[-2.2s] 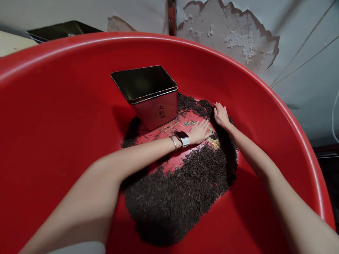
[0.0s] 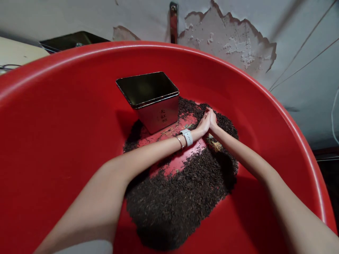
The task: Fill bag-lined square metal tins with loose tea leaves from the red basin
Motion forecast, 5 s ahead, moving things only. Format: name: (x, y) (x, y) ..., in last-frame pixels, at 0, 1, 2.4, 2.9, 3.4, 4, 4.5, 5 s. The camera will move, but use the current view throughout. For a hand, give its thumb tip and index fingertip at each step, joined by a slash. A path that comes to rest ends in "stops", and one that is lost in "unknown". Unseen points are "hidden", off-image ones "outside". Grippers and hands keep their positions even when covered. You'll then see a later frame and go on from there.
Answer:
square red metal tea tin: (152, 102) (160, 105) (199, 140) (199, 142) (209, 125) (204, 142) (201, 163) (202, 163)
gold metal tin lid: hidden hidden hidden hidden (236, 122) (256, 139) (257, 160) (257, 160)
left hand: (208, 113)/(210, 112) (167, 106)/(161, 95) (188, 130)/(188, 123) unknown
right hand: (199, 111)/(198, 109) (210, 108)/(215, 109) (207, 138)/(203, 134) (208, 138)/(199, 135) (229, 108)/(215, 107) (250, 119)/(245, 116) (237, 118)/(228, 116) unknown

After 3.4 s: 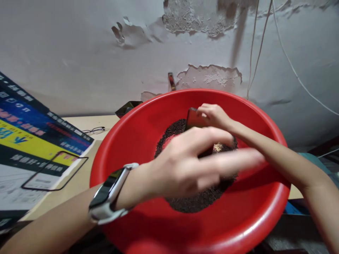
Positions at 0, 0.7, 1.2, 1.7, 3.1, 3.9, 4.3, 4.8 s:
square red metal tea tin: (197, 127) (200, 139) (200, 152) (198, 150) (198, 146) stops
gold metal tin lid: (195, 118) (236, 130) (237, 143) stops
clear plastic liner bag: hidden hidden hidden hidden (197, 135) (199, 128) (197, 125) (199, 132)
left hand: (214, 149)/(233, 141) (198, 150)/(197, 146) (199, 169)/(202, 166) (197, 164)/(189, 164) (190, 133)/(189, 133) (180, 120)/(178, 120) (189, 124)/(184, 114) (188, 131)/(190, 131)
right hand: (205, 114)/(198, 116) (233, 118)/(230, 117) (210, 118)/(207, 119) unknown

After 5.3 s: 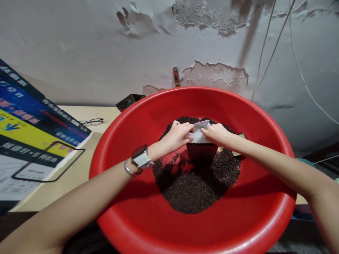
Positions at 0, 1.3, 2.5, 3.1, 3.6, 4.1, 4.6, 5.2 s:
clear plastic liner bag: (200, 131) (202, 136) (200, 137) (202, 139) (203, 139) (205, 139) (206, 139) (199, 139)
left hand: (193, 137)/(193, 135) (190, 145)/(192, 128) (198, 151)/(200, 131) (199, 153)/(196, 132) unknown
right hand: (207, 134)/(204, 134) (215, 149)/(213, 131) (218, 141)/(209, 134) (211, 128)/(206, 127) unknown

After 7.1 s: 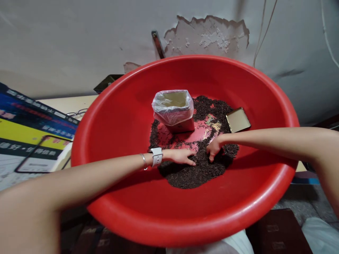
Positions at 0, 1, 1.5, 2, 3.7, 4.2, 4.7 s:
square red metal tea tin: (175, 113) (175, 113) (175, 113) (175, 113) (185, 122) (189, 119) (189, 118)
clear plastic liner bag: (173, 107) (173, 107) (173, 107) (174, 108) (177, 110) (186, 115) (186, 116)
left hand: (196, 165)/(196, 160) (169, 92)/(170, 87) (174, 99)/(174, 92) (182, 118)/(180, 120) (191, 131)/(193, 133) (192, 130)/(194, 132) (193, 131)/(195, 132)
right hand: (206, 156)/(209, 155) (206, 148)/(208, 149) (210, 152)/(212, 153) (215, 159)/(213, 155) (182, 119)/(176, 123) (216, 176)/(192, 166) unknown

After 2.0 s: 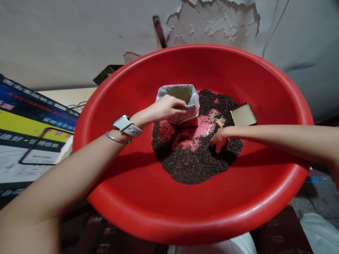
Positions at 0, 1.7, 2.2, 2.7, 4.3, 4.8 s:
square red metal tea tin: (180, 107) (190, 116) (195, 113) (194, 113) hidden (194, 112)
clear plastic liner bag: (179, 101) (182, 103) (192, 109) (192, 109) hidden (191, 109)
left hand: (186, 113)/(183, 114) (195, 126)/(197, 128) (196, 125)/(198, 127) (198, 126)/(199, 127) unknown
right hand: (218, 155)/(216, 151) (188, 113)/(182, 117) (219, 172)/(195, 161) unknown

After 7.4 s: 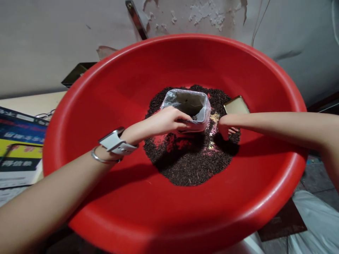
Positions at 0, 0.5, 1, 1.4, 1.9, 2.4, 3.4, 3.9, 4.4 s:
handful of dark tea leaves: hidden hidden (212, 161) (201, 167) (177, 150) (189, 83) (189, 86) (190, 88) hidden
right hand: (222, 139)/(229, 137) (214, 163)/(213, 154) (218, 172)/(207, 173) (187, 157)/(189, 172) (170, 135)/(157, 152) (194, 58)/(172, 66) (192, 49)/(170, 71) (188, 54)/(170, 74) (175, 87)/(177, 99)

